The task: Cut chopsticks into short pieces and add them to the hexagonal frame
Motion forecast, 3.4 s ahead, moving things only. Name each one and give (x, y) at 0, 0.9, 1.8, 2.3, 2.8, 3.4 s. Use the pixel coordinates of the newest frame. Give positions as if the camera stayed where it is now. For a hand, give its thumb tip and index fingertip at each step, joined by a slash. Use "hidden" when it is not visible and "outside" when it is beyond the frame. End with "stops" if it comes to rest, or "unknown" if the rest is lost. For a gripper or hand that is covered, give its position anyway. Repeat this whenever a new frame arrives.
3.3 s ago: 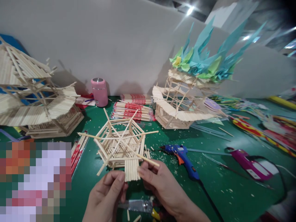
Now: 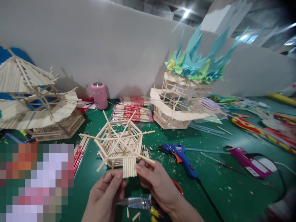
short chopstick piece: (136, 166) (136, 167) (136, 166) (135, 164) (117, 164) (121, 162)
left hand: (124, 171)/(124, 175) (125, 172)/(123, 176) (106, 171)/(104, 167) (107, 165)/(107, 155) unknown
right hand: (134, 164)/(141, 173) (135, 164)/(142, 172) (149, 165)/(150, 153) (140, 173)/(135, 159) (132, 182)/(125, 165) (134, 172)/(130, 157)

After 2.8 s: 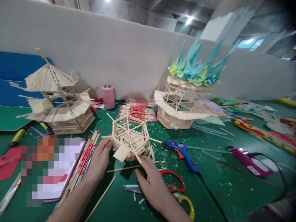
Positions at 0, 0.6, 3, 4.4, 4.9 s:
long wooden chopstick: (101, 198) (110, 183) (132, 168) hidden (127, 168)
right hand: (139, 170)/(132, 156) (140, 163)/(137, 150) (184, 157)/(186, 151) (129, 154)/(131, 163) (129, 151)/(134, 163)

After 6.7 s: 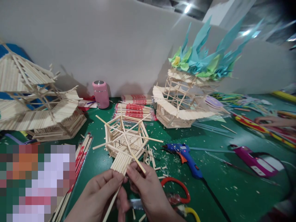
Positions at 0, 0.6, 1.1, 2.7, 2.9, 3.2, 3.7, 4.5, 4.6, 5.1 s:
red and yellow handled scissors: (146, 204) (146, 204) (146, 204) (159, 214) (157, 211) (153, 208) (146, 209) (147, 215) (150, 220) (149, 220)
long wooden chopstick: (117, 191) (117, 191) (118, 190) hidden (90, 197) (104, 176) (110, 196) (120, 210) (122, 219) (125, 212)
right hand: (126, 166)/(128, 177) (126, 163)/(127, 177) (126, 165)/(128, 176) outside/(169, 210) outside/(164, 216) outside/(154, 202) outside/(143, 197) outside/(143, 202) outside/(145, 210) unknown

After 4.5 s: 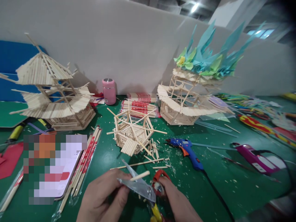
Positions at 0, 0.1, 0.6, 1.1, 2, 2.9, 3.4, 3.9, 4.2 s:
red and yellow handled scissors: (151, 195) (154, 199) (153, 199) (152, 199) (151, 204) (151, 202) (151, 202) (151, 182) (152, 181)
long wooden chopstick: (132, 179) (134, 185) (135, 182) (136, 180) (135, 186) (136, 181) (135, 181) (119, 173) (139, 182)
right hand: (156, 215)/(148, 184) (155, 214)/(150, 191) unknown

